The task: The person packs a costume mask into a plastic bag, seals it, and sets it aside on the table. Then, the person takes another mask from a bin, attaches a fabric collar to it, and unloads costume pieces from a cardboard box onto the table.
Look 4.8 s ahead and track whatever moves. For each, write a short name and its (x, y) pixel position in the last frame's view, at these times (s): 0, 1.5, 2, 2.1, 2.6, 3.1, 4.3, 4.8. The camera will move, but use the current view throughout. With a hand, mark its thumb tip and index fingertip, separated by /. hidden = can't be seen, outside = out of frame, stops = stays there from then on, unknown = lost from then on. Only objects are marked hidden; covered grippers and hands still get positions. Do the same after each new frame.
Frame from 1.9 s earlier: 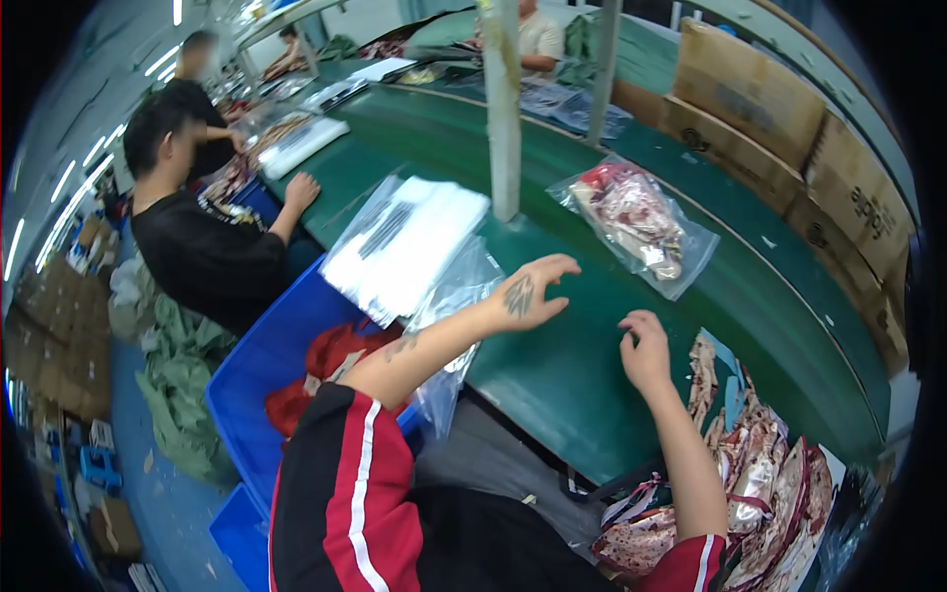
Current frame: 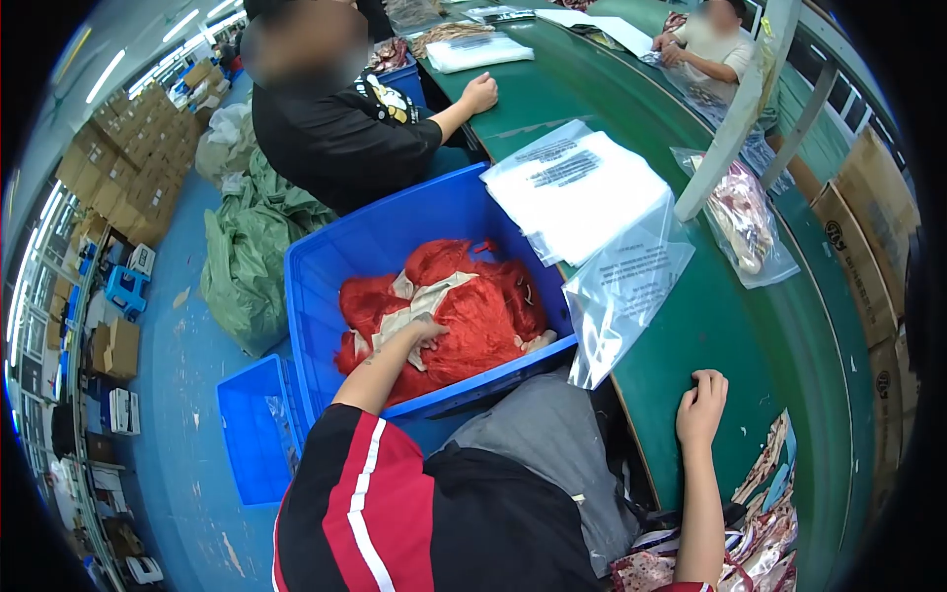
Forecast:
clown mask with red hair: (444, 303) (404, 273) (530, 274) (656, 318) (767, 417) (711, 435) (665, 425) (711, 389)
left hand: (445, 330)/(433, 333) (363, 265)/(375, 245) (589, 314)/(591, 247) (674, 349)/(677, 285) (674, 428)/(710, 411) (670, 406)/(690, 376) (653, 339)/(665, 324) (670, 314)/(689, 321)
right hand: (698, 394)/(697, 377) (699, 395)/(697, 381) (608, 454)/(590, 436) (575, 437)/(559, 406) (747, 417)/(743, 376) (693, 466)/(702, 428) (649, 475)/(668, 446) (720, 436)/(727, 417)

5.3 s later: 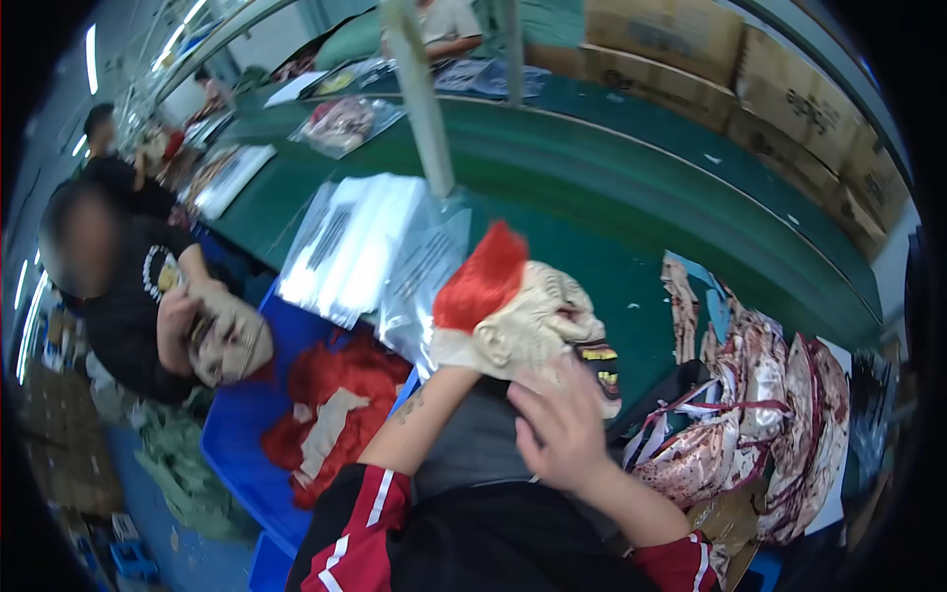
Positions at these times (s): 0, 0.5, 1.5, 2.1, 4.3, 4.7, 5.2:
clown mask with red hair: (521, 318) (536, 321) (534, 325) (538, 323) (562, 308) (552, 302) (567, 315)
left hand: (474, 288)/(490, 270) (496, 316)/(517, 295) (558, 427)/(584, 379) (547, 374)/(559, 311) (554, 368)/(568, 333) (548, 348)/(548, 322) (556, 342)/(556, 330)
right hand: (524, 427)/(514, 388) (617, 382)/(590, 335) (606, 378)/(606, 342) (604, 392)/(600, 356) (540, 324)/(573, 280) (571, 323)/(586, 289) (801, 431)/(805, 420)

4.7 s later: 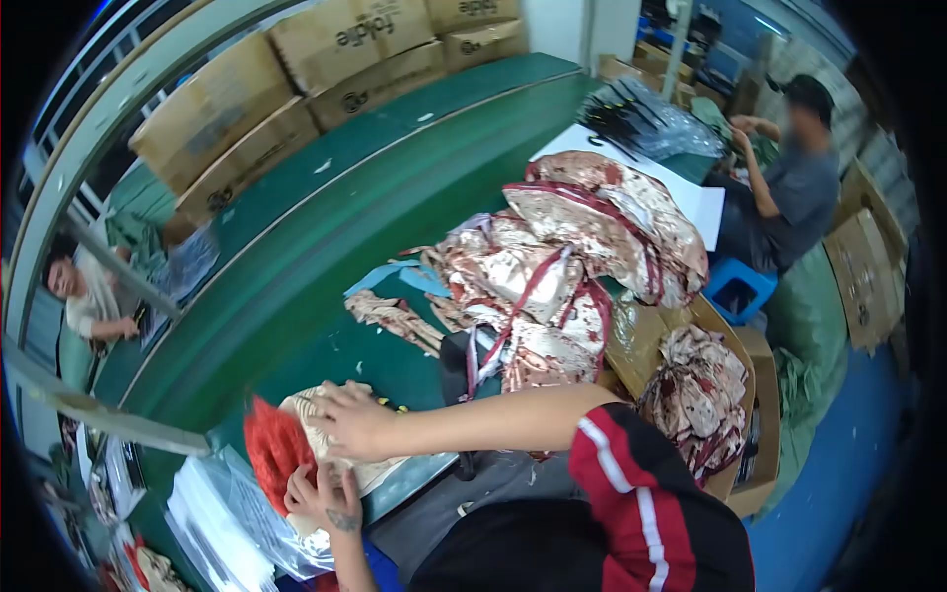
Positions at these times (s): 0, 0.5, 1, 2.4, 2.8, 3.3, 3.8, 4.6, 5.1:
clown mask with red hair: (318, 444) (336, 441) (338, 441) (381, 434) stops
blood-spattered satin collar: (629, 207) (629, 207) (616, 204) (436, 373) (347, 413) (340, 440) (316, 420) (352, 488) (349, 510)
left hand: (350, 476)/(328, 463) (346, 471)/(335, 466) (345, 471)/(336, 464) (312, 443)/(288, 428) (278, 493)/(268, 493) (249, 494)/(238, 495) (245, 461)/(202, 432) (336, 526)/(269, 507) (293, 479)/(284, 495)
right hand: (337, 447)/(316, 417) (588, 249)/(582, 237) (653, 188)/(656, 186) (388, 330)/(347, 350) (363, 372)/(329, 400) (369, 409)/(371, 400) (293, 382)/(279, 365) (343, 491)/(303, 471) (356, 473)/(333, 461)

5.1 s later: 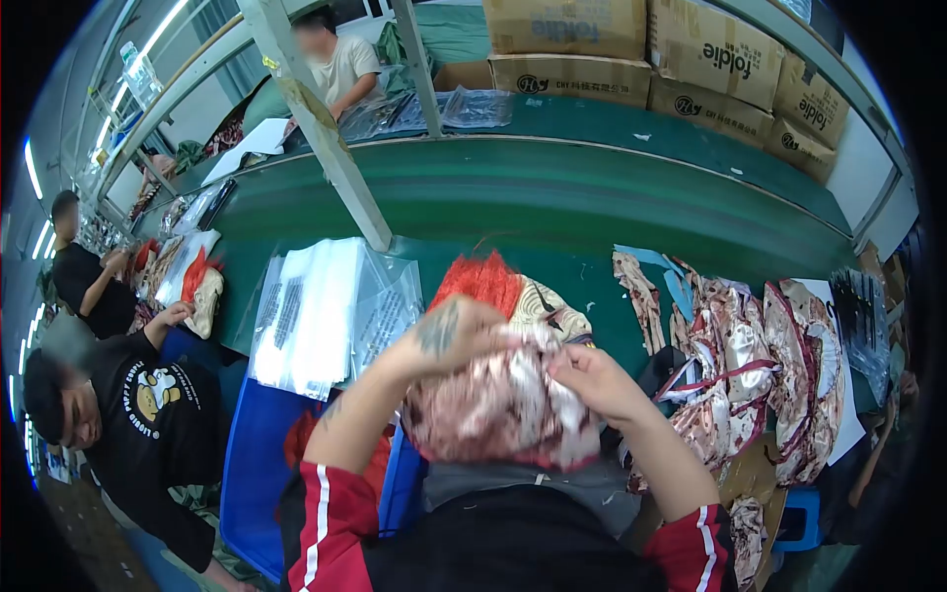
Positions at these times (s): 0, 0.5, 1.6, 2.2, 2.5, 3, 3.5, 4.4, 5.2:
blood-spattered satin collar: (500, 403) (507, 337) stops
tied bundle of blood-spattered costumes: (746, 536) (746, 536) (735, 558) (723, 554) (723, 554) (717, 553) (708, 555) (818, 565) (814, 350)
left hand: (516, 344)/(484, 348) (522, 279)/(508, 272) (616, 472)/(632, 470) (616, 488)/(633, 486) (620, 494)/(637, 492) (613, 498)/(629, 496) (608, 502)/(623, 500) (598, 517)/(612, 515) (591, 499)/(603, 494)
right hand: (555, 383)/(538, 358) (564, 354)/(573, 320) (728, 535)/(737, 527) (666, 504)/(668, 500) (675, 509)/(675, 506) (719, 540)/(739, 547) (721, 554)/(733, 556) unknown

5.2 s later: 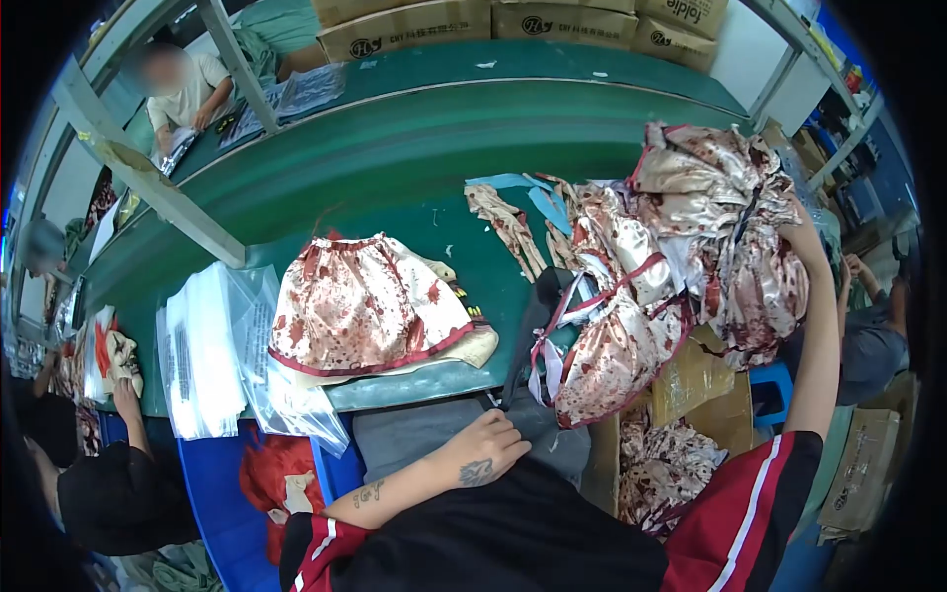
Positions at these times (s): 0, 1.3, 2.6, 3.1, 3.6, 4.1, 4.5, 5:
tied bundle of blood-spattered costumes: (728, 229) (747, 274) stops
left hand: (515, 453)/(526, 444) (550, 466)/(563, 461) unknown
right hand: (786, 234)/(776, 199) (649, 440)/(661, 427) (700, 434)/(706, 430) (622, 413)/(630, 406) (612, 411)/(618, 408) (621, 415)/(624, 415) (646, 422)/(647, 423) (691, 435)/(695, 433)

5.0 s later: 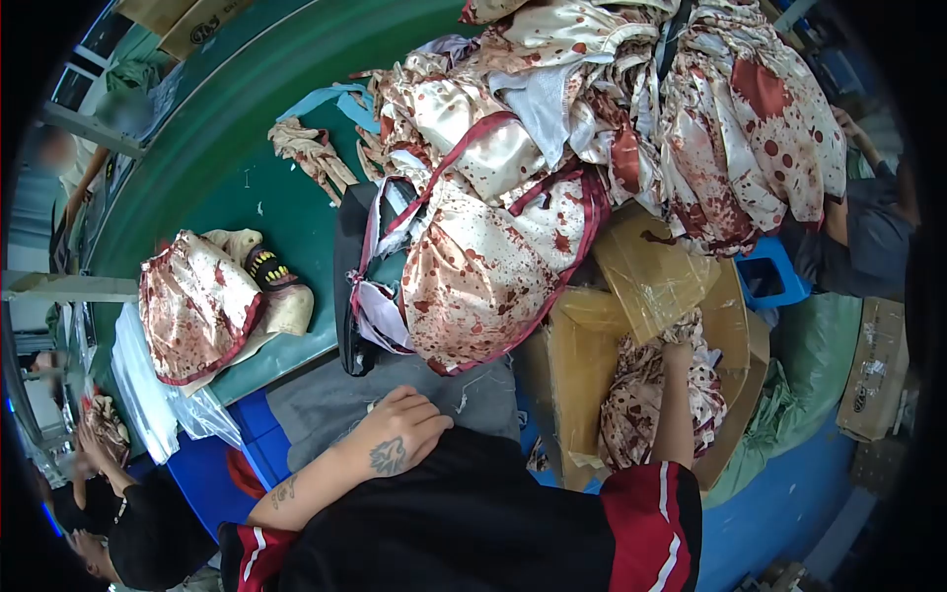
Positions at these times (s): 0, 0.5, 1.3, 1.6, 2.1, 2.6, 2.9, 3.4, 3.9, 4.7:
bundle of blood-spattered gloves: hidden hidden hidden hidden (653, 348) (651, 353) (645, 345) (640, 343) (758, 357) (522, 207)
right hand: (667, 339)/(674, 334) (669, 362)/(675, 356) (611, 312)/(620, 291) (632, 329)/(642, 309) (687, 347)/(697, 331) (664, 397)/(678, 387) (660, 381)/(688, 358) (645, 345)/(658, 332) (777, 378)/(774, 361) (611, 286)/(665, 75)

